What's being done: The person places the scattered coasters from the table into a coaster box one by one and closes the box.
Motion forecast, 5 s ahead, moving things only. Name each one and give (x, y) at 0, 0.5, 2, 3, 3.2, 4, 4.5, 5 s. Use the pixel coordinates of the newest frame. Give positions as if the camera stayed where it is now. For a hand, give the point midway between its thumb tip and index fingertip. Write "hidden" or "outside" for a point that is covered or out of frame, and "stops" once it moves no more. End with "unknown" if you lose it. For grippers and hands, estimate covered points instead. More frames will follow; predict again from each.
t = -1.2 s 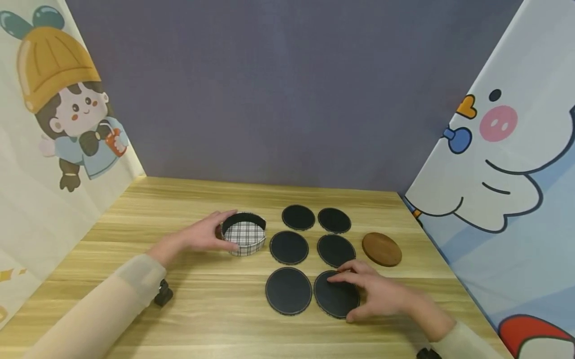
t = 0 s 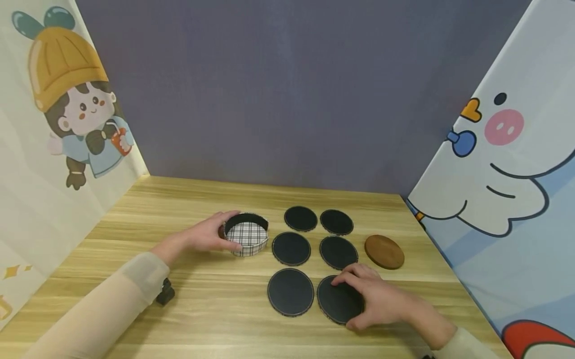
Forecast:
round black coaster: (341, 299) (341, 294) (309, 245) (280, 227) (277, 227) (257, 229) (248, 230) (245, 230)
right hand: (342, 310) (343, 301) (308, 248) (278, 230) (274, 230) (255, 231) (246, 233) (243, 234)

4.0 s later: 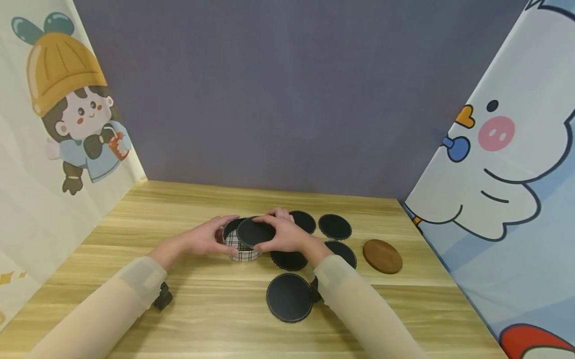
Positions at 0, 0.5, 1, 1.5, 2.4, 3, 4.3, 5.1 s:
round black coaster: (256, 232) (247, 234) (244, 234) stops
round black coaster: (289, 298) (289, 298) (289, 298) (289, 298) (289, 298) (289, 298) (279, 306) (279, 306)
right hand: (254, 234) (246, 237) (243, 237) (244, 237) (280, 257) (303, 292) (290, 311) (279, 319)

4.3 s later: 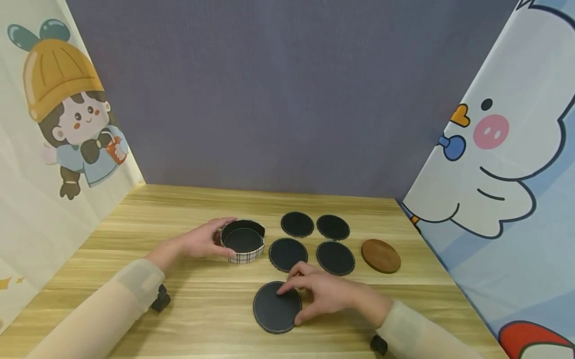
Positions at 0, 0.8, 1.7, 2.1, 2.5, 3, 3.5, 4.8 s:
round black coaster: (278, 307) (278, 307) (281, 297) (284, 282) (290, 268) (289, 254) (284, 241) (253, 233)
right hand: (288, 312) (277, 320) (280, 307) (283, 291) (287, 275) (286, 261) (281, 246) (250, 237)

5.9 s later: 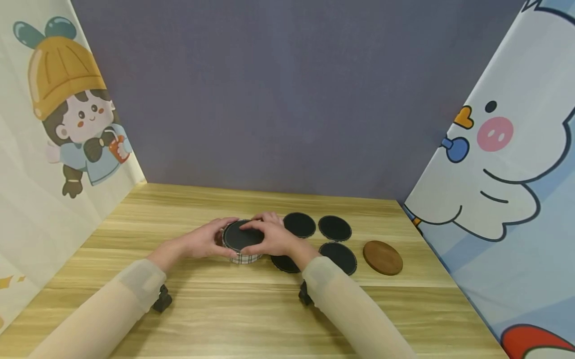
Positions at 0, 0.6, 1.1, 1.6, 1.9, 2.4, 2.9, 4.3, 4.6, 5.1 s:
round black coaster: (339, 257) (339, 257) (339, 257) (339, 257) (339, 257) (339, 257) (339, 257) (338, 268) (338, 271) (335, 277)
right hand: (242, 241) (242, 241) (244, 241) (253, 240) (270, 246) (314, 255) (344, 254) (336, 274) (335, 278) (337, 283)

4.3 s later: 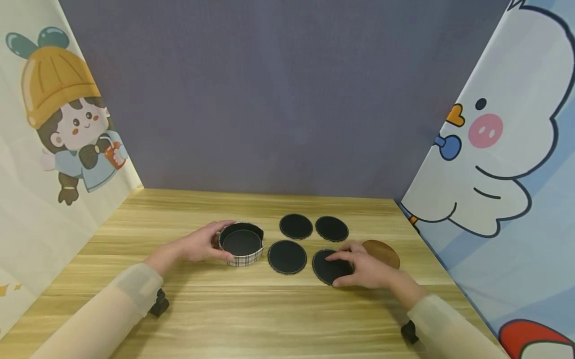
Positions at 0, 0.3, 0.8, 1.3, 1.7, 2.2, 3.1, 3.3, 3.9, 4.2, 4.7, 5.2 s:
round black coaster: (332, 267) (332, 271) (329, 276) (329, 276) (328, 277) (330, 276) (318, 253) (312, 250) (291, 240) (278, 238) (260, 236) (248, 237)
right hand: (332, 274) (332, 278) (333, 283) (326, 279) (328, 280) (328, 281) (316, 258) (310, 254) (288, 244) (276, 242) (258, 240) (246, 239)

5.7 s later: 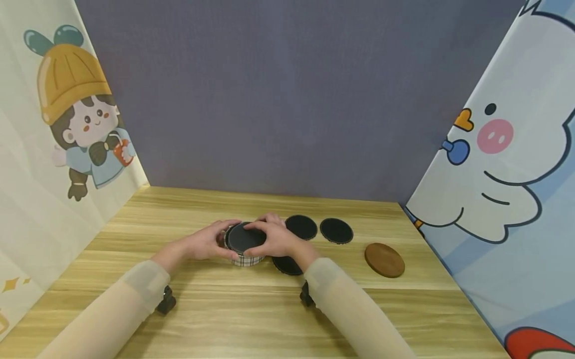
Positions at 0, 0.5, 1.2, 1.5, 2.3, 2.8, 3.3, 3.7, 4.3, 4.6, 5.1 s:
round black coaster: (288, 262) (288, 262) (288, 262) (288, 262) (288, 262) (288, 262) (293, 256) (296, 263) (296, 275) stops
right hand: (244, 242) (244, 242) (249, 241) (262, 239) (307, 261) (304, 263) (298, 265) (301, 273) (305, 286) (305, 287) (298, 280)

